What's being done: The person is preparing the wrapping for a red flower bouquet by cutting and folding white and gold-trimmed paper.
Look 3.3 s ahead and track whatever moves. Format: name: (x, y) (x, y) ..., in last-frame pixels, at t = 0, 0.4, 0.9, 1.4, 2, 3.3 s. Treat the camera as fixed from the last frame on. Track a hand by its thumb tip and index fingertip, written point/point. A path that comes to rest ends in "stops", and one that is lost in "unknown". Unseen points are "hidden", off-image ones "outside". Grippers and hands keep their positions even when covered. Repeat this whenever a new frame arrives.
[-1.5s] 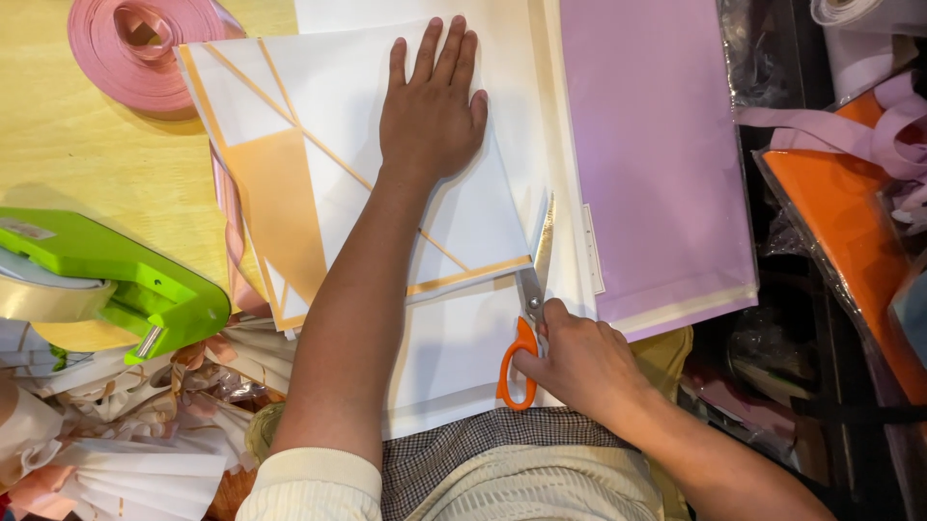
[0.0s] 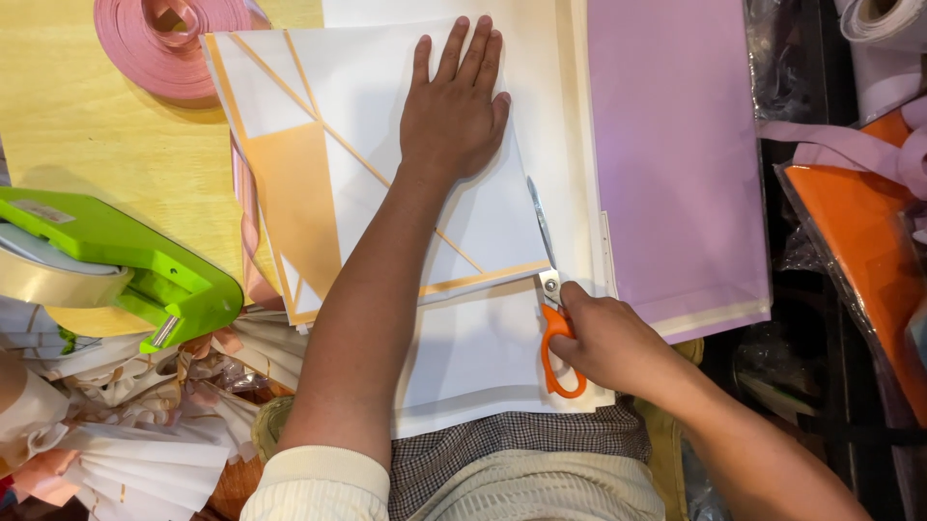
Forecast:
orange-handled scissors: (550, 292) (550, 263) (550, 249) (559, 245) (552, 236) (529, 177)
right hand: (563, 337)/(577, 328) (546, 310)/(571, 296) (570, 288)/(575, 281) (582, 293)/(586, 281) (557, 283)/(558, 260) (539, 231)/(555, 215)

